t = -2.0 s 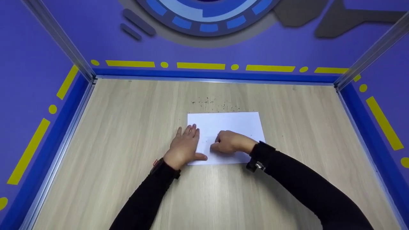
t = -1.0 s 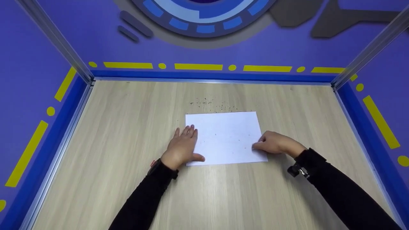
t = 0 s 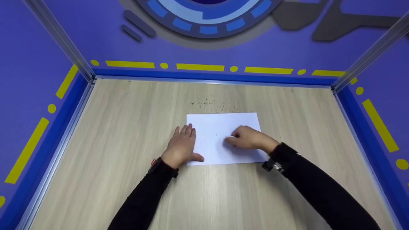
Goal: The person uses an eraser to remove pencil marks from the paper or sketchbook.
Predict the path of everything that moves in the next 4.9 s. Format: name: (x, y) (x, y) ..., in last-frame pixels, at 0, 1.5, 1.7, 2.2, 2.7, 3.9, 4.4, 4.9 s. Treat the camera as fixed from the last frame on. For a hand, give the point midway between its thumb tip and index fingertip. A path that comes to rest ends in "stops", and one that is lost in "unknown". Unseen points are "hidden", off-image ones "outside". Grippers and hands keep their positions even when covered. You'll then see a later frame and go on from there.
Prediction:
small white eraser: (226, 141) (201, 143) (199, 145) (216, 140) (217, 141) (212, 142) (222, 139) (204, 144)
right hand: (235, 145) (208, 150) (206, 151) (222, 147) (225, 147) (218, 148) (229, 144) (211, 151)

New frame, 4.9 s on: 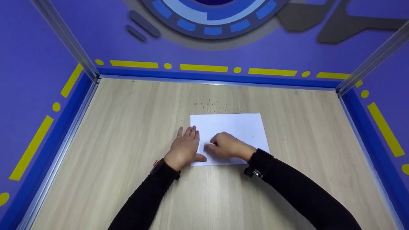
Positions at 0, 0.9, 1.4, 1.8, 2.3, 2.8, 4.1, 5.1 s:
small white eraser: (206, 145) (207, 133) (207, 130) (209, 137) (202, 144) (225, 138) (229, 135) (242, 129)
right hand: (213, 152) (211, 140) (213, 137) (215, 143) (208, 150) (230, 144) (235, 142) (249, 134)

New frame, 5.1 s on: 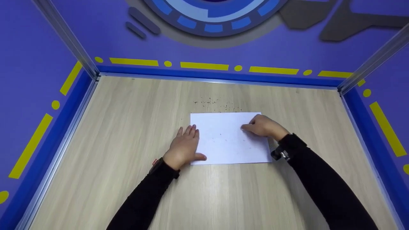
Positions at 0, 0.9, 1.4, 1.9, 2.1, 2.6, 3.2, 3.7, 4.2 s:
small white eraser: (243, 128) (217, 130) (205, 129) (207, 135) (206, 138) (208, 138) (210, 139) (202, 143) (209, 140)
right hand: (250, 133) (223, 137) (212, 135) (213, 141) (213, 144) (214, 145) (216, 145) (209, 149) (216, 147)

